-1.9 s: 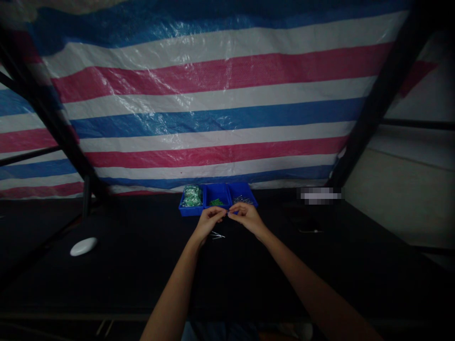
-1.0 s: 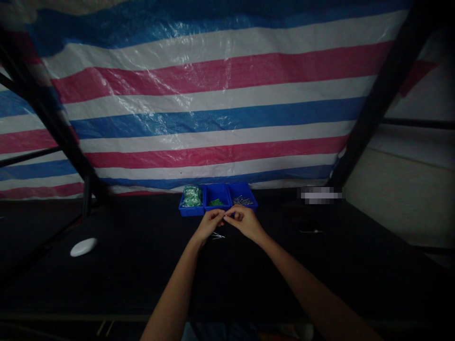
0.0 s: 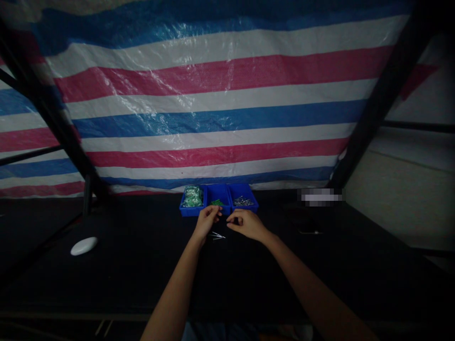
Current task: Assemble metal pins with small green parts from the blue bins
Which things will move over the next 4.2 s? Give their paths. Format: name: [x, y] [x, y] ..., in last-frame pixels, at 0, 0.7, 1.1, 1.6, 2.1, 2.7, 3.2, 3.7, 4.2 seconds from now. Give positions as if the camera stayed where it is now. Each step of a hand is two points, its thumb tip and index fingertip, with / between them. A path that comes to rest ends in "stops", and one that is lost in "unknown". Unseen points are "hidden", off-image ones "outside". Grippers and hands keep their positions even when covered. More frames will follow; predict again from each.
thin metal pin: [217, 235] [217, 235] [224, 224] [234, 213] [233, 215] [229, 217] [227, 217] [228, 215] [232, 217]
left hand: [220, 207]/[223, 209] [218, 206]/[221, 210] [221, 208]/[223, 211] [232, 220]/[234, 222] [235, 226]/[235, 225] [229, 216]/[229, 216] [227, 215]/[228, 210] [226, 213]/[226, 211] [232, 219]/[233, 219]
right hand: [230, 225]/[227, 222] [224, 236]/[222, 237] [229, 220]/[227, 220] [236, 208]/[234, 208] [234, 209]/[232, 208] [233, 216]/[232, 217] [229, 226]/[232, 222] [229, 221]/[230, 216] [230, 219]/[229, 217]

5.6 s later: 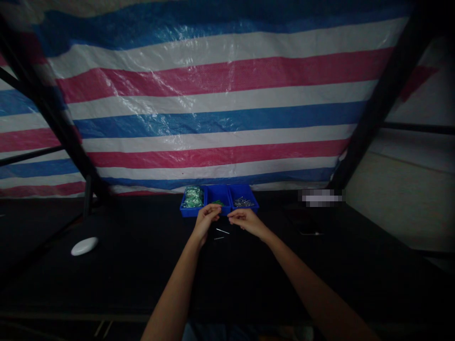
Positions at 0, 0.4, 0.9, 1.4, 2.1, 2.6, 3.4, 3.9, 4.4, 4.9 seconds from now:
thin metal pin: [223, 231] [222, 231] [226, 223] [231, 218] [231, 218] [229, 216] [231, 208] [239, 202] hidden hidden
thin metal pin: [219, 239] [219, 239] [219, 239] [219, 239] [219, 239] [219, 239] [219, 239] [221, 236] [228, 217] [231, 216]
left hand: [221, 209]/[222, 207] [220, 209]/[220, 207] [224, 213]/[224, 214] [233, 221]/[234, 219] [232, 221]/[233, 218] [230, 217]/[230, 215] [228, 216]/[228, 213] [223, 244]/[221, 237] [226, 220]/[226, 222] [232, 217]/[232, 219]
right hand: [230, 219]/[228, 217] [227, 234]/[226, 233] [233, 224]/[231, 226] [234, 213]/[232, 208] [233, 214]/[231, 207] [232, 215]/[231, 217] [232, 216]/[232, 211] [242, 204]/[240, 202] [232, 218]/[230, 215] [232, 216]/[230, 214]

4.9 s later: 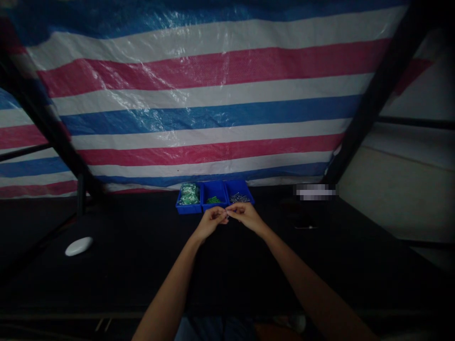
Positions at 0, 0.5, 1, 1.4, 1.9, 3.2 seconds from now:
right hand: [228, 212]/[226, 211] [231, 209]/[229, 209] [230, 211]/[227, 211] [226, 219]/[228, 212] [227, 218]/[229, 212] [246, 195]/[245, 188]

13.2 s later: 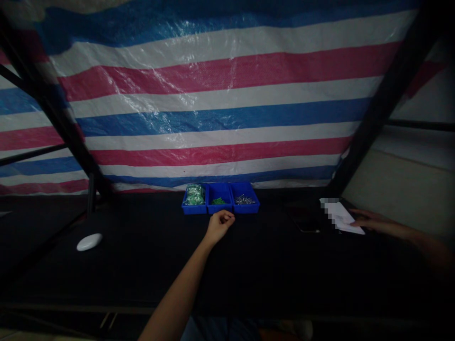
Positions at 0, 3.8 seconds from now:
right hand: [351, 221]/[347, 212] [345, 208]/[347, 211]

